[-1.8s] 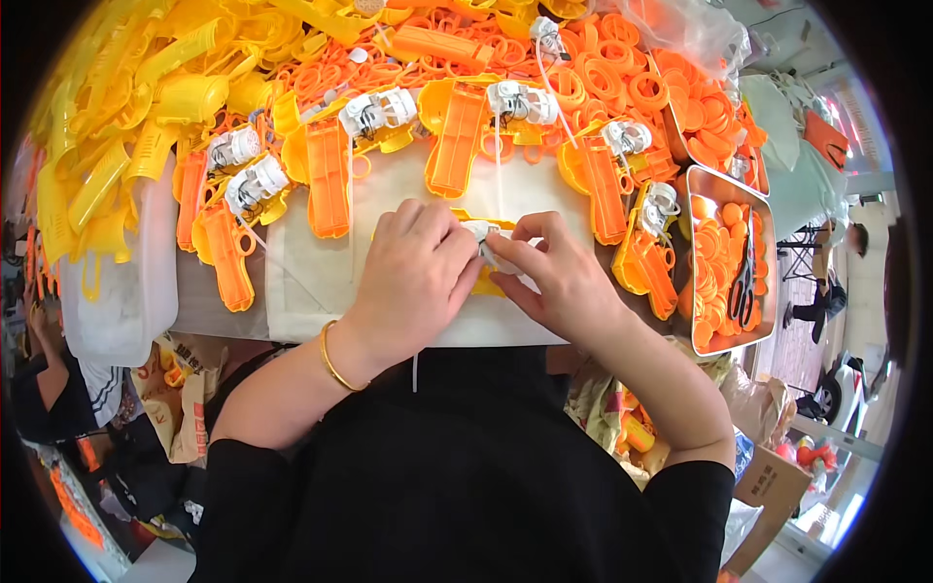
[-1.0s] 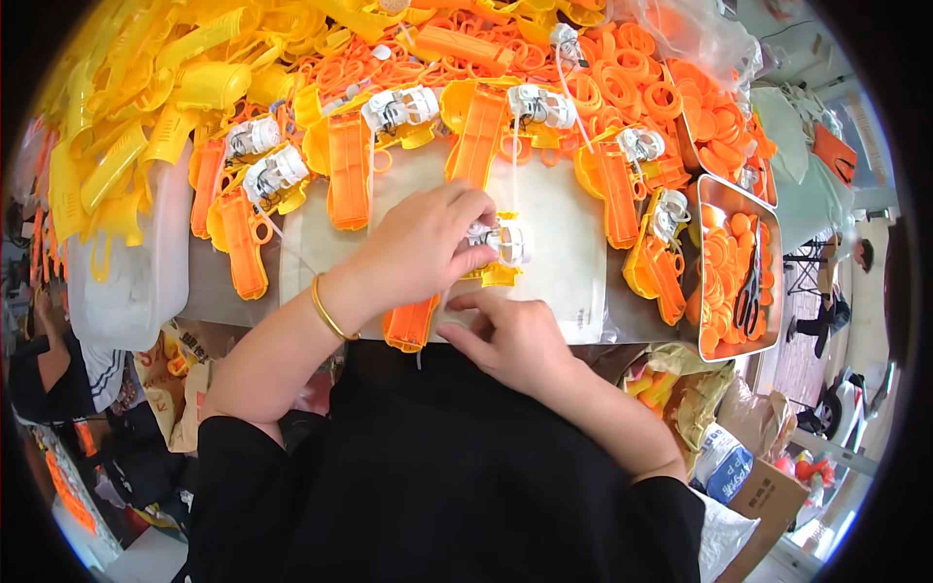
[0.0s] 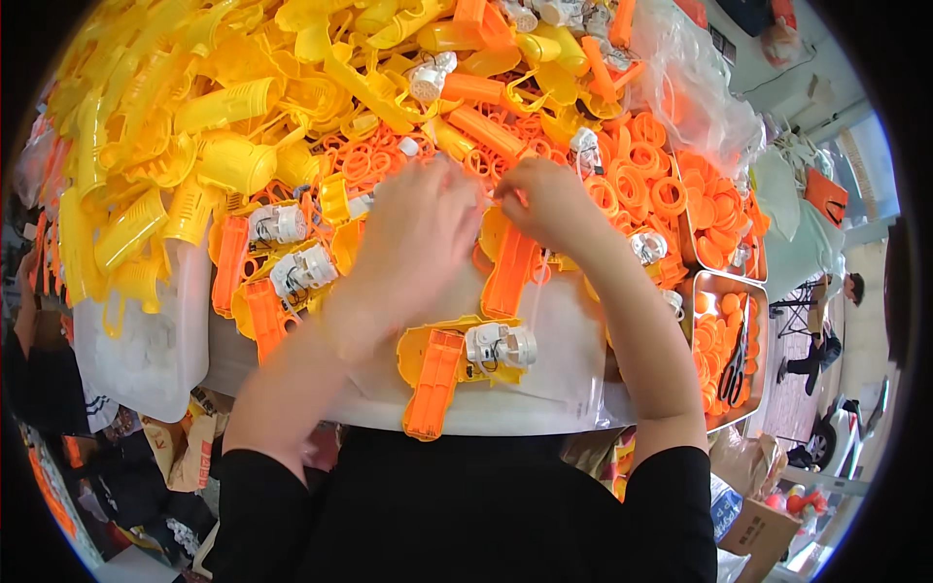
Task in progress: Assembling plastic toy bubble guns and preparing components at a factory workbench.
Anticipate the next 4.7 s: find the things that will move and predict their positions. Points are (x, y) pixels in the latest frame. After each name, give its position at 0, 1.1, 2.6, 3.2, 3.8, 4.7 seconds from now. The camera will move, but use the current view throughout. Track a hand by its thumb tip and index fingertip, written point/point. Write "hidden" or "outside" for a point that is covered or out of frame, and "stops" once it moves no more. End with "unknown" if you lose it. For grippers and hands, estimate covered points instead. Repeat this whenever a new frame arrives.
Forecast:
yellow and orange bubble gun assembly: (456, 364) (456, 364) (466, 358) (458, 359) (459, 339) (475, 346)
left hand: (476, 220)/(475, 197) (362, 169)/(364, 160) (464, 345)/(471, 317) (468, 359)/(463, 320) (457, 332)/(468, 296) (484, 366)/(503, 326)
right hand: (507, 198)/(504, 192) (407, 162)/(399, 158) (471, 388)/(475, 370) (478, 395)/(492, 382) (533, 361)/(564, 310) (644, 181)/(650, 173)

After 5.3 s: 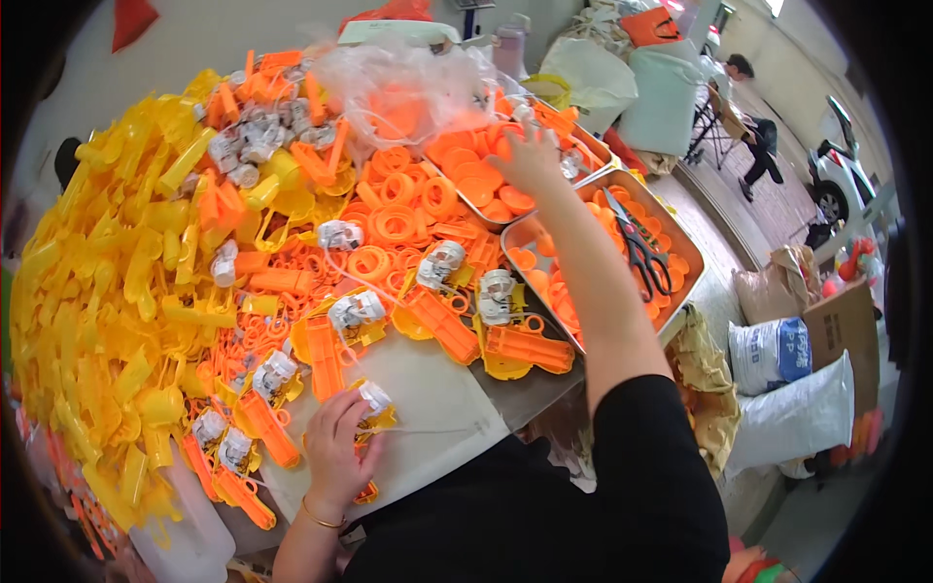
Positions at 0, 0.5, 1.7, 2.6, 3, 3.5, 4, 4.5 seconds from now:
yellow and orange bubble gun assembly: (509, 329) (509, 329) (472, 373) (486, 384) stops
yellow and orange bubble gun assembly: (437, 302) (437, 302) (437, 302) (437, 302) (437, 302) (437, 302) (437, 302) (419, 295)
orange battery pack tester: hidden hidden (585, 216) (448, 296) (457, 299) (446, 300) (444, 303) (415, 198)
left hand: (378, 438)/(364, 406) (370, 440)/(357, 408) (468, 431)/(477, 400) (485, 421)/(457, 380) (503, 410)/(452, 363) (495, 413)/(453, 364) (492, 415)/(453, 366) (435, 314)/(382, 294)
right hand: (488, 155)/(502, 128) (585, 173)/(583, 158) (584, 223)/(570, 199) (437, 305)/(434, 278) (447, 307)/(444, 273) (439, 311)/(439, 275) (438, 310)/(447, 282) (400, 201)/(405, 172)

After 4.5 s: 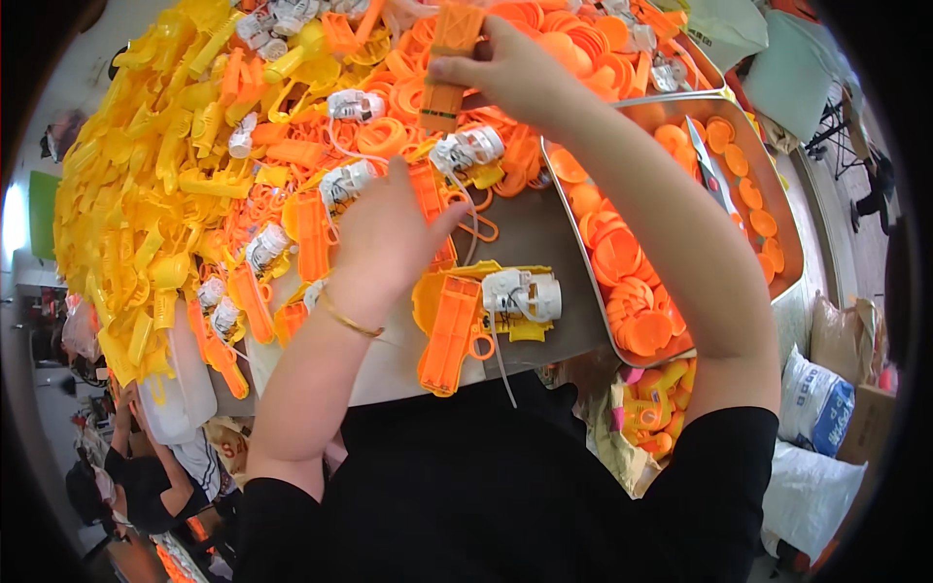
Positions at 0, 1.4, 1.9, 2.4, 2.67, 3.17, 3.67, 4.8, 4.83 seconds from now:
yellow and orange bubble gun assembly: (299, 310) (299, 310) (299, 310) (299, 310) (299, 310) (299, 310) (299, 310) (333, 324) (328, 323)
yellow and orange bubble gun assembly: (437, 182) (438, 181) (411, 206) stops
yellow and orange bubble gun assembly: (322, 216) (322, 216) (322, 216) (331, 212) (330, 212) (330, 210) (260, 253) stops
orange battery pack tester: (449, 66) (402, 107) (407, 83) (297, 143) (306, 143) (310, 144) (305, 151) (291, 247) (286, 244)
left hand: (452, 209)/(397, 174) (454, 232)/(395, 187) (343, 237)/(297, 203) (354, 239)/(290, 199) (352, 238)/(296, 204) (354, 240)/(298, 201) (331, 322)/(259, 275) (354, 354)/(278, 310) (346, 354)/(271, 310)
right hand: (421, 66)/(444, 37) (387, 114)/(406, 87) (385, 86)/(398, 62) (283, 156)/(303, 120) (293, 151)/(313, 116) (294, 153)/(317, 117) (289, 169)/(302, 130) (280, 260)/(287, 222) (275, 254)/(283, 217)

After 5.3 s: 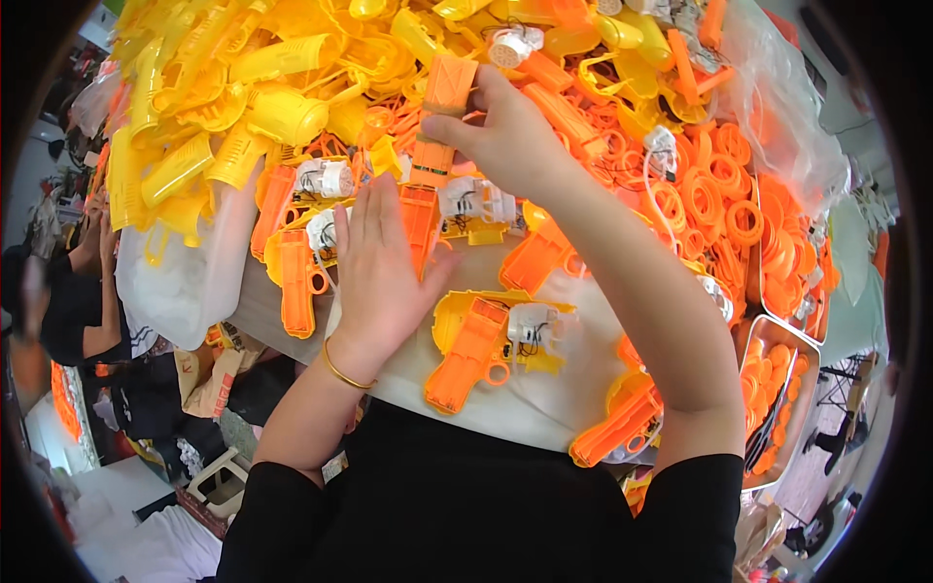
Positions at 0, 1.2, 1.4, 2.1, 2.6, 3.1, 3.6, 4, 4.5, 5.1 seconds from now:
yellow and orange bubble gun assembly: (434, 216) (436, 218) (436, 219) (418, 269) stops
yellow and orange bubble gun assembly: (303, 264) (303, 264) (303, 264) (314, 252) (331, 275) (334, 278) (332, 278) (331, 277) (330, 276) (319, 295)
orange battery pack tester: (440, 120) (430, 122) (427, 123) (447, 111) (314, 176) (316, 181) (319, 186) (315, 177) (309, 185) (326, 131)
left hand: (444, 253)/(383, 180) (446, 262)/(402, 190) (446, 264)/(401, 190) (346, 276)/(279, 218) (350, 314)/(290, 261) stops
right hand: (425, 125)/(448, 90) (414, 126)/(442, 95) (409, 130)/(441, 101) (418, 120)/(444, 91) (299, 186)/(318, 144) (301, 190)/(316, 150) (304, 194)/(322, 154) (301, 185)/(321, 148) (295, 195)/(321, 156) (307, 139)/(331, 101)

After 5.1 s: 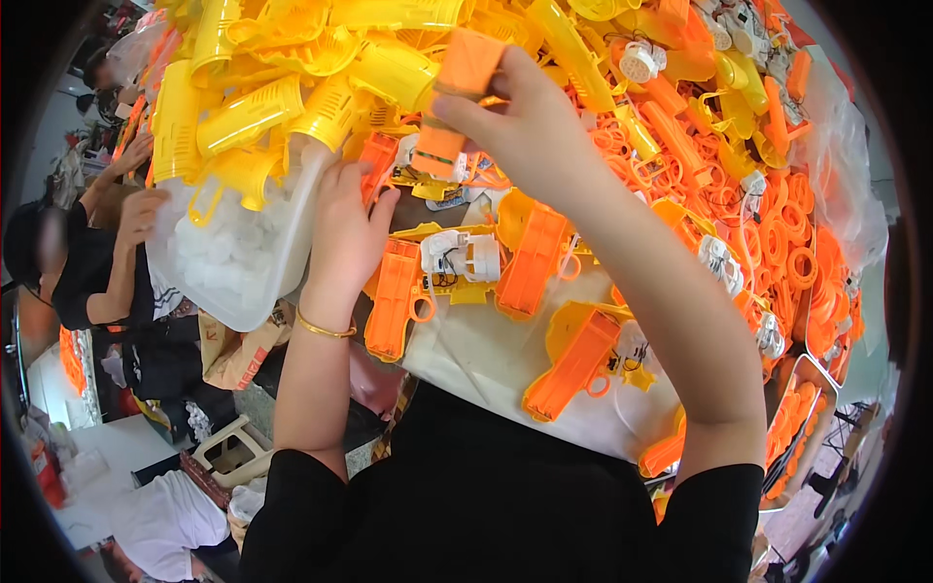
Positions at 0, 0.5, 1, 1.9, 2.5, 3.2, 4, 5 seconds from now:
yellow and orange bubble gun assembly: (663, 449) (663, 449) (663, 449) (663, 449) (663, 449) (663, 449) (704, 422) (729, 419)
yellow and orange bubble gun assembly: (391, 163) (393, 190) (393, 191) (395, 184) (396, 183) (387, 179) (395, 175) (395, 175)
orange battery pack tester: (455, 102) (390, 96) (389, 101) (395, 87) (550, 84) (755, 143) hidden hidden
black-handled scissors: (790, 447) (790, 447) (790, 447) (790, 447) (790, 447) (790, 447) (794, 448) (699, 546)
left hand: (390, 196)/(367, 165) (388, 225)/(368, 200) (388, 226)/(370, 203) (390, 216)/(367, 191) (397, 220)/(373, 194) (364, 215)/(348, 177) (641, 489)/(688, 472) (669, 449)/(681, 451)
right hand: (437, 107)/(460, 72) (371, 108)/(418, 79) (372, 112)/(415, 83) (380, 98)/(421, 68) unknown

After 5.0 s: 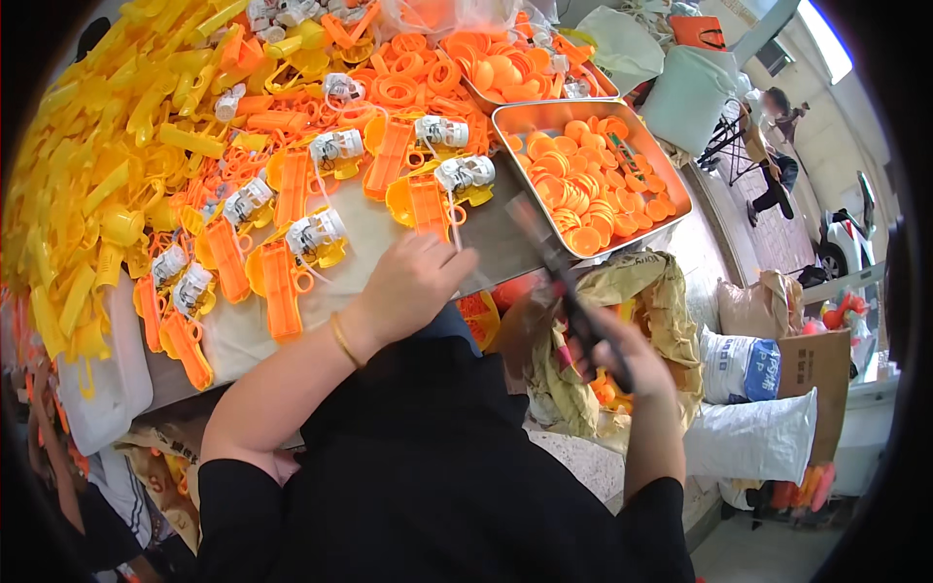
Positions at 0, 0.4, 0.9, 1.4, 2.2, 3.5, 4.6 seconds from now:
black-handled scissors: (576, 303) (497, 350) (485, 365) (474, 376) (454, 317) (470, 293) (464, 320)
left hand: (451, 279)/(462, 269) (445, 296)/(435, 289) (432, 297)/(427, 296) (420, 302)/(411, 304) (398, 190)/(410, 178) (399, 229)/(384, 220) (378, 322)/(375, 306)
right hand: (588, 344)/(566, 309) (506, 389)/(499, 356) (488, 404)/(486, 361) (470, 407)/(474, 369) (469, 353)/(474, 307) (474, 321)/(471, 313) (484, 347)/(470, 334)

